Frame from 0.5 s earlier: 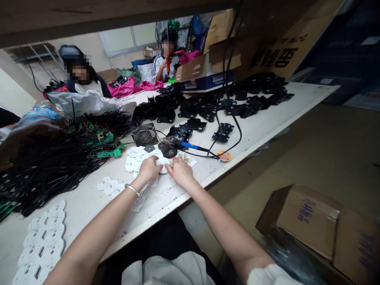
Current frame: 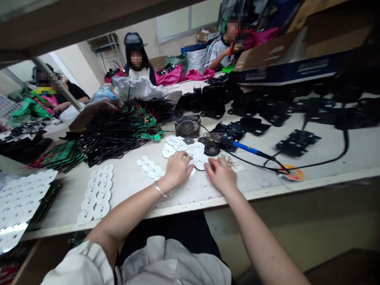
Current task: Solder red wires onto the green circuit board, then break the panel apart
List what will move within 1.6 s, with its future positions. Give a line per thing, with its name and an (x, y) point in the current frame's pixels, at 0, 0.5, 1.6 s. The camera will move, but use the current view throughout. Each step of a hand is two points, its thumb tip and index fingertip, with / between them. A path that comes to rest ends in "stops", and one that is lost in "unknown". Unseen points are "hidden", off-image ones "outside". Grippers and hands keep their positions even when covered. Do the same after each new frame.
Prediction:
long strip of white round circuit boards: (155, 172) (162, 177) (149, 192)
left hand: (190, 165)/(190, 160) (149, 167)/(144, 158) (119, 196)/(121, 191)
right hand: (206, 163)/(208, 159) (167, 182)/(169, 176) (156, 197)/(159, 183)

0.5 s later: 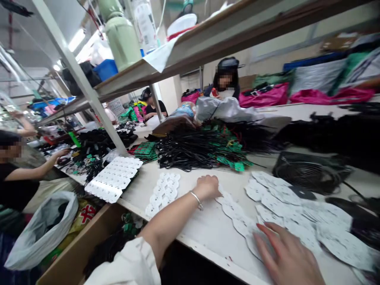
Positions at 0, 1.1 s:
long strip of white round circuit boards: (240, 220) (220, 229)
left hand: (225, 199)/(218, 184) (187, 212)/(188, 208)
right hand: (260, 238)/(258, 228) (241, 249)/(242, 229)

